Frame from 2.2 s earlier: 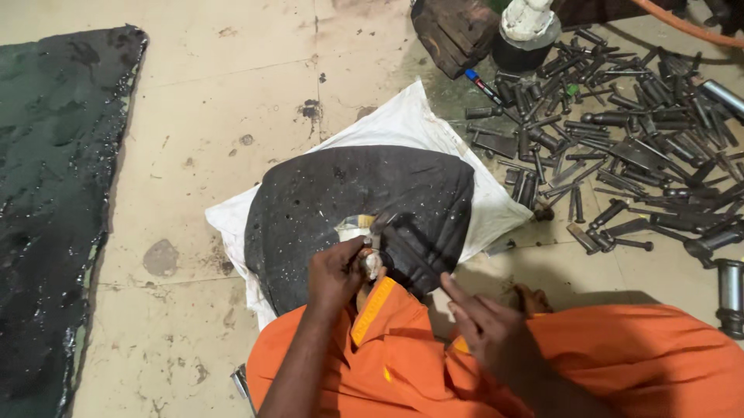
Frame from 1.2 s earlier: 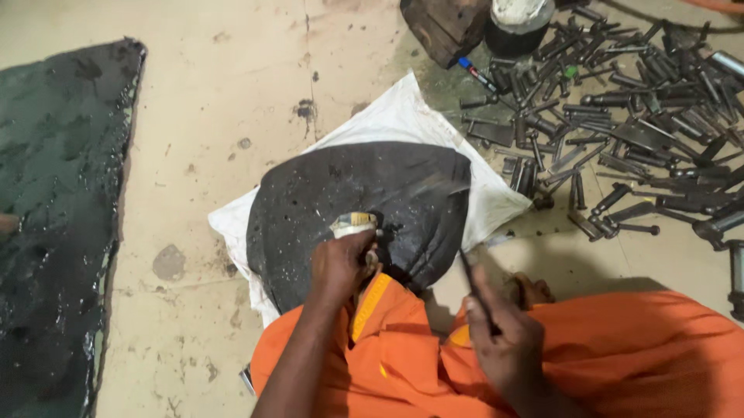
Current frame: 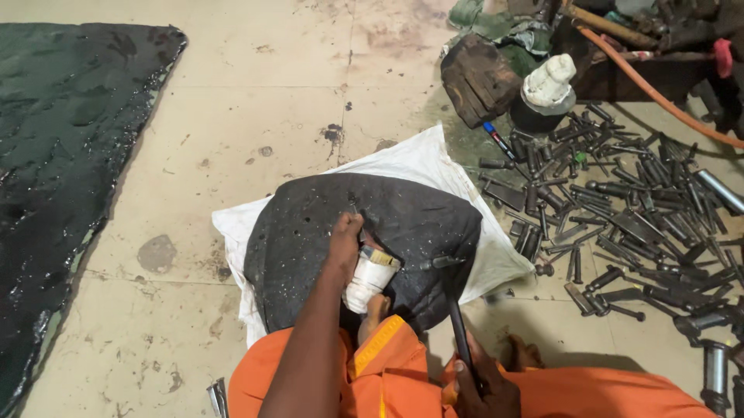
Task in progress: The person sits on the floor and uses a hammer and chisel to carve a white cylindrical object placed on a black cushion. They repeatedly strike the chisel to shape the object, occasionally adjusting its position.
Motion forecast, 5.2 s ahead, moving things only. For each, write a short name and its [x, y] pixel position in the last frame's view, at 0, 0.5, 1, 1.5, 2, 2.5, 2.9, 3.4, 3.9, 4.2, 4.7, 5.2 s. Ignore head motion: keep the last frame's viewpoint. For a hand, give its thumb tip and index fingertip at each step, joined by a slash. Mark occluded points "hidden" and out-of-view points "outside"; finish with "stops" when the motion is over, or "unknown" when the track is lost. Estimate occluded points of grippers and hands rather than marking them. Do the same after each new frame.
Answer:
hammer with dark handle: [457, 319] [449, 321] [455, 321] [460, 276] [410, 276] [454, 277] [449, 285] [423, 253] [359, 255] [347, 262] [335, 196] [381, 272]
small metal chisel: [358, 223] [351, 225] [346, 221] [345, 268] [329, 240] [331, 261] [332, 278] [325, 267] [337, 266] [340, 265] [346, 266] [353, 268]
white cylindrical workpiece: [371, 279] [375, 277] [378, 283] [369, 270] [367, 260] [368, 271] [371, 274] stops
left hand: [359, 213]/[362, 220] [354, 213]/[361, 220] [352, 217]/[357, 225] [372, 281]/[347, 278] [372, 276]/[333, 245] [377, 288]/[343, 274] [347, 279]/[335, 283] [337, 268]/[336, 260] [348, 272]/[349, 270] [349, 273]/[352, 270] stops
right hand: [460, 366]/[464, 337] [457, 363]/[462, 332] [467, 369]/[471, 339] [454, 311]/[456, 311] [396, 290]/[397, 286] [439, 308]/[439, 296] [440, 325]/[439, 313] [449, 304]/[443, 275] [392, 289]/[375, 239] [393, 281]/[376, 249] [392, 262]/[363, 217] [435, 316]/[404, 265]

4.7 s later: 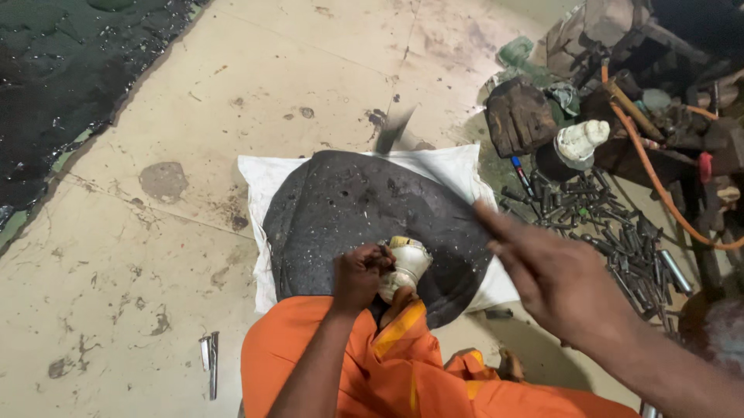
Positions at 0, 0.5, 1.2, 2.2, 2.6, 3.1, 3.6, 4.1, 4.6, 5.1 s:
hammer with dark handle: [448, 183] [447, 266] [457, 261] [465, 281] [506, 306] [529, 283] [460, 297] [470, 312] [454, 301] [502, 316]
small metal chisel: [382, 252] [385, 256] [386, 257] [393, 258] [378, 238] [391, 257] [391, 265] [396, 263] [396, 268] [402, 265]
left hand: [386, 260]/[391, 260] [380, 262]/[390, 256] [382, 260]/[391, 256] [398, 263]/[400, 258] [385, 252]/[390, 247] [394, 264]/[395, 259] [395, 266]/[398, 259] [389, 270]/[397, 259] [391, 273]/[402, 258] [388, 278]/[406, 261]
right hand: [489, 260]/[471, 211] [494, 319]/[472, 266] [494, 315]/[479, 281] [495, 340]/[495, 304] [514, 353]/[522, 318] [538, 346]/[546, 311] [498, 349]/[490, 324] [479, 367]/[483, 350] [478, 359]/[480, 345] [485, 361]/[492, 344]

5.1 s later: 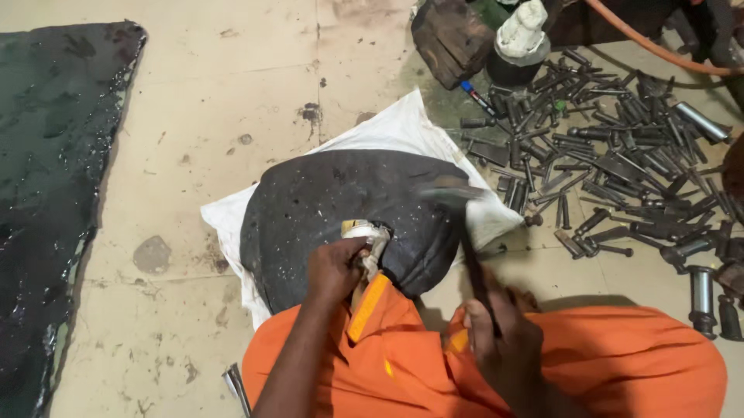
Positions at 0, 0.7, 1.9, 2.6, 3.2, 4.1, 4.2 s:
hammer with dark handle: [470, 258] [450, 278] [450, 241] [527, 133] [423, 246] [493, 141] [521, 125]
small metal chisel: [366, 245] [373, 244] [354, 238] [361, 238] [359, 236] [347, 233] [350, 235]
left hand: [358, 262]/[367, 240] [366, 261]/[374, 241] [355, 242]/[356, 233] [362, 241]/[362, 231] [360, 242]/[360, 237] [354, 242]/[351, 239] [356, 243]/[353, 237]
right hand: [466, 308]/[468, 288] [463, 315]/[472, 283] [479, 282]/[472, 242] [525, 237]/[529, 194] [459, 270]/[451, 236] [511, 218]/[509, 173] [517, 217]/[518, 172]

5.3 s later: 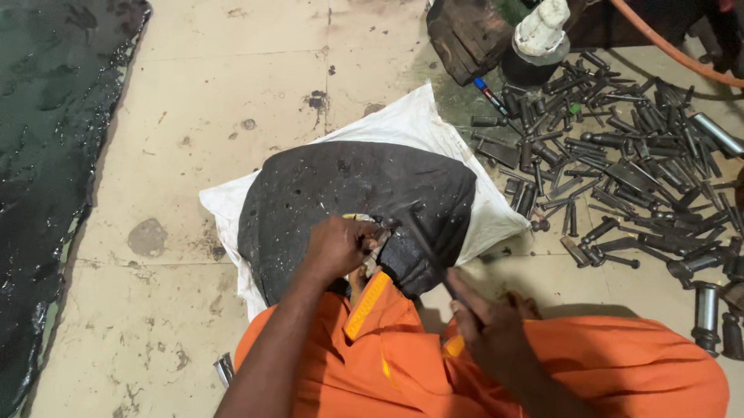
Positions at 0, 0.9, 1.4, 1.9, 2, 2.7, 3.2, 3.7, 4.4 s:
hammer with dark handle: [430, 255] [446, 258] [468, 255] [418, 202] [395, 190] [378, 192] [412, 215] [397, 238] [407, 247]
small metal chisel: [372, 236] [364, 237] [372, 241] [310, 275] [335, 273] [312, 257] [343, 235] [349, 235] [356, 240]
white cylindrical workpiece: [370, 240] [370, 240] [370, 240] [370, 240] [355, 241] [352, 245] [364, 237] stops
left hand: [368, 243]/[377, 229] [366, 242]/[368, 232] [367, 249]/[375, 237] [324, 273]/[323, 262] [346, 278]/[341, 275] [326, 261]/[328, 254] [349, 238]/[349, 229] [354, 240]/[353, 236] [358, 245]/[358, 236]
right hand: [463, 300]/[459, 268] [467, 288]/[462, 250] [467, 311]/[471, 280] [410, 236]/[408, 217] [389, 226]/[385, 208] [382, 219]/[388, 208] [453, 266]/[441, 221] [456, 295]/[421, 251] [454, 304]/[441, 271]

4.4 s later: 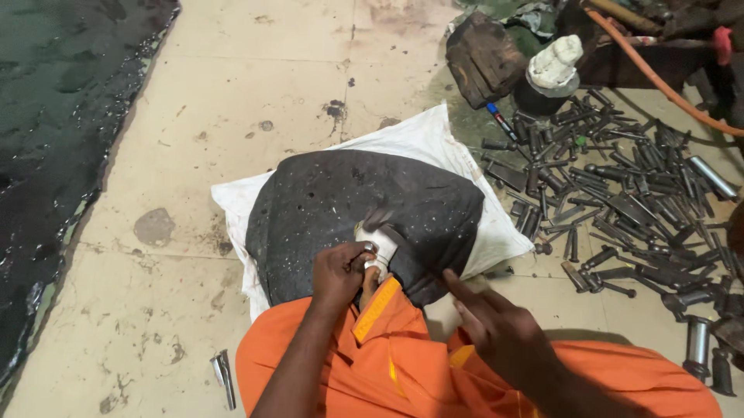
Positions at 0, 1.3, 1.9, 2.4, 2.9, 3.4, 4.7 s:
hammer with dark handle: [421, 258] [419, 298] [445, 305] [440, 277] [419, 265] [432, 285] [353, 209]
small metal chisel: [367, 248] [378, 258] [362, 250] [350, 243] [364, 247] [379, 254] [333, 277]
left hand: [369, 253]/[370, 244] [374, 272]/[384, 254] [384, 267]/[387, 264] [350, 249]/[353, 246] [365, 254]/[365, 247] [367, 270]/[380, 252] [343, 278]/[341, 269]
right hand: [463, 318]/[453, 283] [444, 356]/[445, 323] [454, 353]/[460, 324] [462, 329]/[458, 295] [458, 330]/[459, 306] [454, 341]/[453, 310] [355, 228]/[367, 223]

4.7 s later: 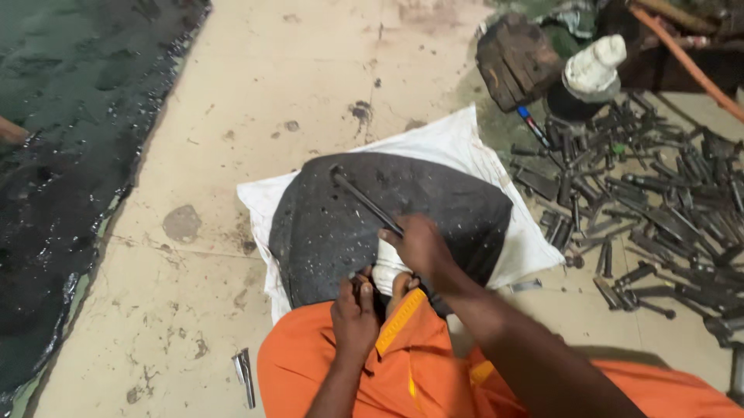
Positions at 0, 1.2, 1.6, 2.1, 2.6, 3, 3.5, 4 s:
hammer with dark handle: [378, 214] [448, 276] [472, 277] [471, 286] [417, 221] [384, 214] [395, 210] [437, 223]
small metal chisel: [356, 282] [391, 255] [398, 253] [404, 257] [358, 282] [355, 280] [355, 236] [377, 239]
white cylindrical workpiece: [391, 265] [396, 248] [396, 248] [396, 248] [390, 260] [385, 258] [388, 255] [393, 250]
left hand: [366, 283]/[364, 274] [393, 257]/[391, 247] [396, 268]/[398, 253] [397, 273]/[403, 260] [363, 295]/[355, 274] [363, 285]/[364, 277] [363, 250]/[361, 240] [376, 247]/[382, 243]
right hand: [379, 233]/[392, 229] [493, 335]/[487, 304] [500, 335]/[497, 304] [491, 343]/[495, 313] [409, 251]/[406, 230] [387, 241]/[394, 223] [403, 240]/[406, 212] [475, 291]/[466, 241]

